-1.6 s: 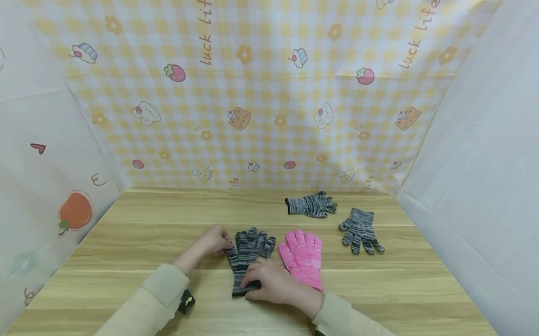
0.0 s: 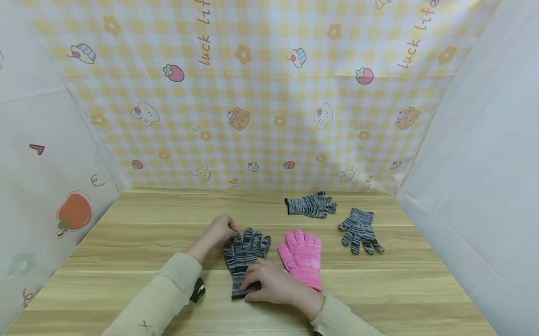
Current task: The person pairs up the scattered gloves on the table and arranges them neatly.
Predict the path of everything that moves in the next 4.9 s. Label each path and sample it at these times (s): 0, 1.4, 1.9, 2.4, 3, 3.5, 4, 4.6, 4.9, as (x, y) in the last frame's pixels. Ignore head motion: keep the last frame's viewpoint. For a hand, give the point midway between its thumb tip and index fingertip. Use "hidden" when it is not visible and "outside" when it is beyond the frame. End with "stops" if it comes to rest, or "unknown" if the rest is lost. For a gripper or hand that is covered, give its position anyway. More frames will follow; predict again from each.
left hand: (232, 236) (233, 238) (232, 238) (234, 233) (244, 218) (260, 216) (278, 216) (300, 208) (309, 208)
right hand: (238, 298) (238, 300) (240, 299) (243, 289) (259, 267) (283, 249) (313, 234) (352, 219) (366, 217)

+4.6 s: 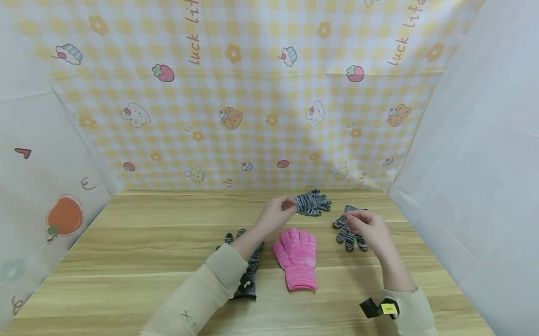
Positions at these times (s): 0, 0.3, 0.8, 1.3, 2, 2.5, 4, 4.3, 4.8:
gray striped knit glove: (350, 227) (350, 227) (350, 227) (350, 227) (350, 227) (350, 227) (355, 233) (357, 236) (360, 237)
left hand: (293, 207) (303, 207) (315, 209) (323, 210) (327, 209) (328, 211) (339, 222) stops
right hand: (345, 216) (359, 214) (372, 214) (378, 219) (383, 224) (382, 226) (370, 232) stops

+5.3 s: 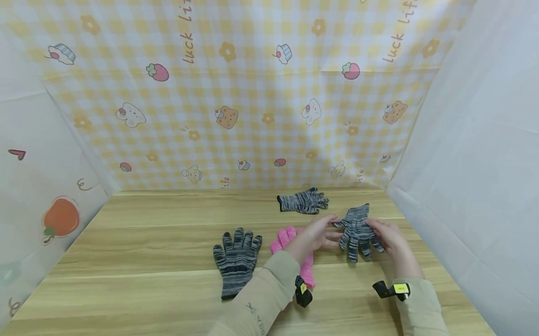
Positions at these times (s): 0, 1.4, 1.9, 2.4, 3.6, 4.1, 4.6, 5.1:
gray striped knit glove: (357, 230) (350, 222) (346, 222) (344, 229) (349, 230) (350, 234) (349, 236) (349, 242)
left hand: (337, 218) (332, 228) (334, 226) (339, 225) (342, 225) (341, 229) (342, 236) (339, 242)
right hand: (364, 222) (358, 214) (355, 221) (356, 230) (365, 234) (363, 230) (361, 230) (360, 237)

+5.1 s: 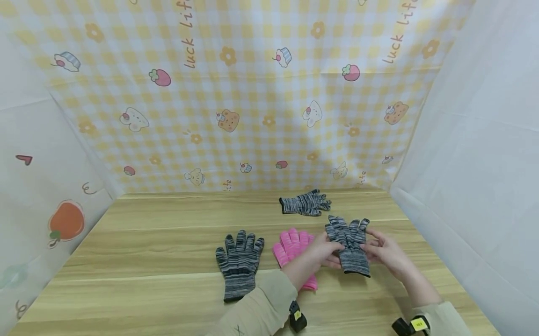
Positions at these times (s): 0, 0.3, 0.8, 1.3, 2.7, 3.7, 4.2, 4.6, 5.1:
gray striped knit glove: (351, 244) (349, 248) (348, 255) (348, 257) (349, 256) (349, 259) stops
left hand: (341, 243) (337, 246) (331, 249) (331, 252) (343, 265) (345, 271) (341, 260) (335, 246) (321, 225)
right hand: (363, 239) (360, 242) (358, 247) (357, 250) (346, 255) (346, 262) (347, 250) (347, 239) (348, 225)

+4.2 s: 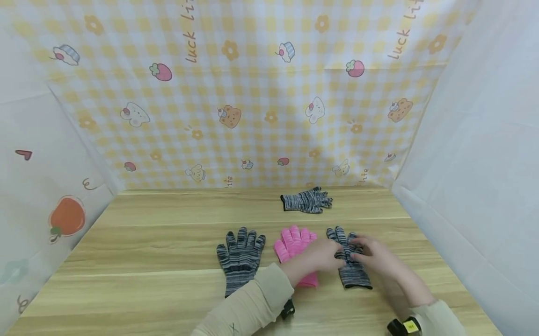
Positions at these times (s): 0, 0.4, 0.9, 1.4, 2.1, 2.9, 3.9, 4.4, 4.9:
left hand: (342, 259) (337, 244) (323, 223) (304, 210) (287, 199) (278, 194) (279, 196) (283, 199) (287, 201)
right hand: (349, 249) (349, 237) (349, 224) (345, 209) (340, 199) (338, 196) (329, 199) stops

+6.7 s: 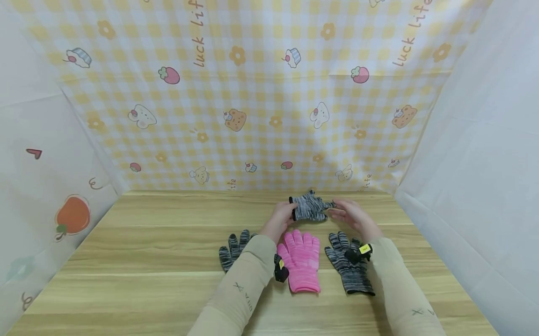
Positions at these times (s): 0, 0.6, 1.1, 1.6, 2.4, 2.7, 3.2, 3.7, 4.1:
gray striped knit glove: (311, 208) (313, 207) (315, 206) (314, 208) (322, 213) (328, 209) (334, 215) (336, 218) (339, 222)
left hand: (295, 205) (301, 202) (307, 199) (308, 201) (320, 207) (329, 212) (342, 223) (347, 236) (347, 242)
right hand: (332, 202) (333, 205) (331, 205) (330, 207) (331, 205) (333, 206) (340, 207) (339, 221) (339, 220)

